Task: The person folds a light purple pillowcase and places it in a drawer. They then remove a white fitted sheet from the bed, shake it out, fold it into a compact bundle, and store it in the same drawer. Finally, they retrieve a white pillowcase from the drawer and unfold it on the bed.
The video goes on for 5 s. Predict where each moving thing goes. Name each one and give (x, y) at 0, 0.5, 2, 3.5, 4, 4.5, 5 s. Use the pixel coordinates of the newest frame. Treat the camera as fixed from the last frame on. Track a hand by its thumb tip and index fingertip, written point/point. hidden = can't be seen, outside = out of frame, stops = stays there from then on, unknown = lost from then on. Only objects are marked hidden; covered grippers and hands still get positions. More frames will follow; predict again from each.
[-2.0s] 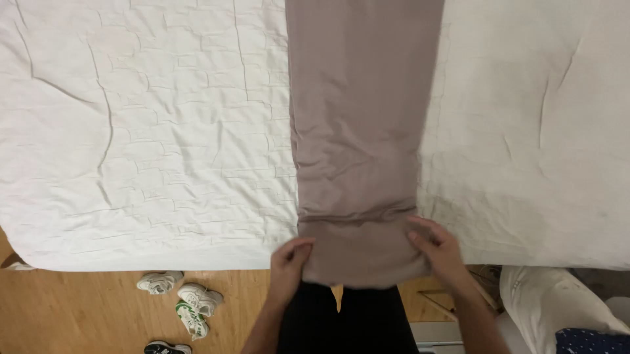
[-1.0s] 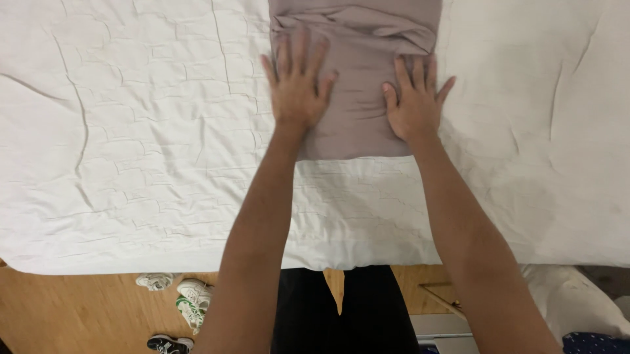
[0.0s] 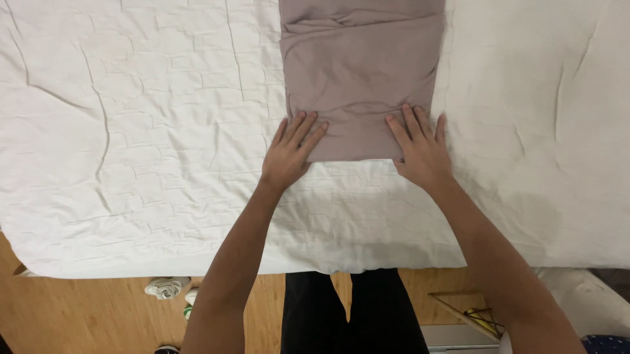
light purple pillowcase: (360, 81) (365, 129) (364, 104) (367, 143) (371, 139) (369, 150) (369, 189)
left hand: (306, 157)/(325, 124) (311, 260)/(342, 240) (354, 147)/(347, 112) (338, 134)/(307, 100) (355, 111)/(341, 78) (325, 132)/(311, 136) (317, 182)/(312, 196)
right hand: (398, 163)/(388, 118) (423, 261)/(403, 225) (371, 199)/(365, 167) (382, 113)/(377, 87) (405, 96)/(427, 68) (421, 126)/(414, 131) (425, 163)/(421, 162)

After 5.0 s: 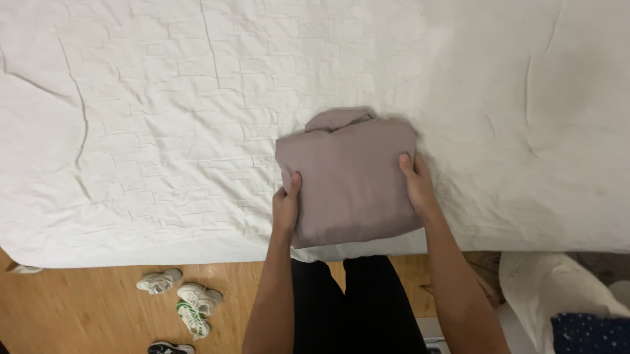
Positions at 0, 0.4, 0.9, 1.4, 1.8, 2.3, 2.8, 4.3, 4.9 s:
light purple pillowcase: (350, 181) (351, 224) outside outside outside outside outside outside outside
left hand: (299, 174)/(296, 189) (294, 192)/(300, 194) (388, 304)/(383, 266) outside outside outside outside outside outside
right hand: (403, 153)/(403, 154) (406, 200)/(389, 194) outside/(511, 336) outside outside outside outside outside outside

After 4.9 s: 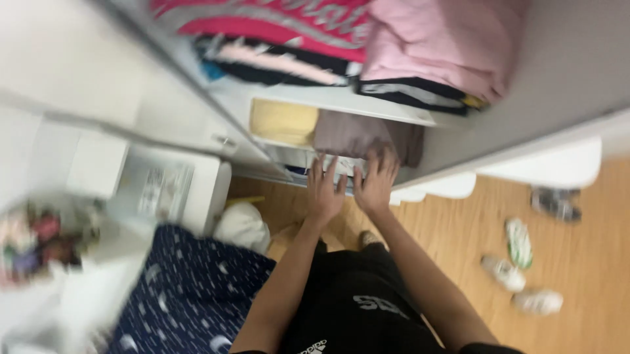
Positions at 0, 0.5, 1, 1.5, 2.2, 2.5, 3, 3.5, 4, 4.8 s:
left hand: (344, 176)/(335, 157) (305, 312)/(300, 303) outside outside outside outside outside outside outside outside
right hand: (356, 167)/(372, 149) (302, 301)/(294, 297) outside outside outside outside outside outside outside outside

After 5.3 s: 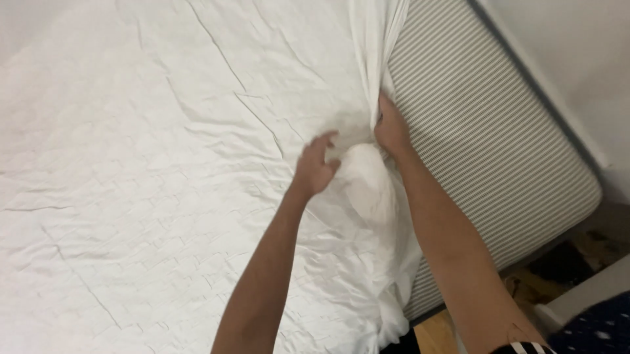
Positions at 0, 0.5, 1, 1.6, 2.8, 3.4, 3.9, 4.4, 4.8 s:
white fitted sheet: (177, 177) (205, 161) (209, 91) (215, 70) (191, 41) (161, 46) (182, 125) (172, 114) (125, 61)
left hand: (338, 163)/(335, 133) (335, 99)/(316, 66) (322, 46)/(323, 26) (382, 7)/outside (322, 23)/(307, 15) outside (208, 29)/(186, 17) (221, 31)/(202, 17) (224, 39)/(204, 24)
right hand: (384, 114)/(375, 86) (377, 106)/(388, 70) (357, 67)/(352, 40) (334, 86)/(333, 73) outside outside outside outside (221, 21)/(209, 5)

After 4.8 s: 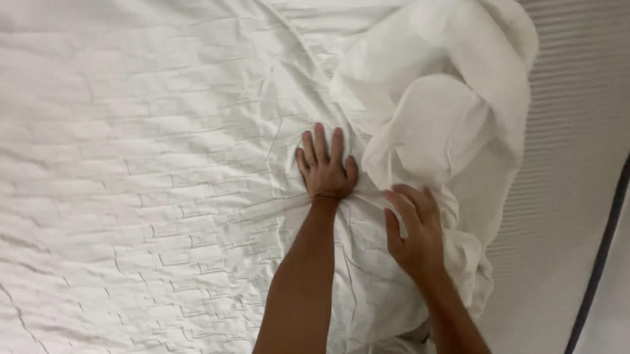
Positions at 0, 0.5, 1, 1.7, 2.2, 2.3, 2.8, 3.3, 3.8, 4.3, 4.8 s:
white fitted sheet: (241, 177) (244, 171) (244, 251) outside outside outside outside outside outside outside outside
left hand: (349, 158)/(339, 128) (338, 154)/(321, 126) (363, 301)/(368, 273) outside outside outside outside outside outside outside outside
right hand: (384, 215)/(383, 194) (390, 191)/(398, 182) (380, 195)/(388, 180) outside outside outside outside outside outside outside outside

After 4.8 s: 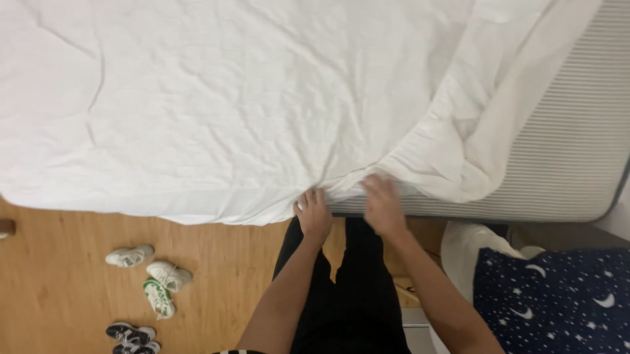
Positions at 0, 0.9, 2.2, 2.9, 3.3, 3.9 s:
white fitted sheet: (266, 103) (292, 103) (114, 162) (45, 113) (39, 88) (27, 80)
left hand: (323, 207)/(320, 191) (229, 219)/(234, 208) (88, 233)/(88, 224) (98, 220)/(95, 211) (23, 164)/(13, 163) (1, 131)/(6, 126)
right hand: (371, 197)/(363, 182) (339, 202)/(340, 196) (114, 222)/(118, 220) (12, 229)/(32, 217) (39, 185)/(48, 174) (26, 144)/(22, 143)

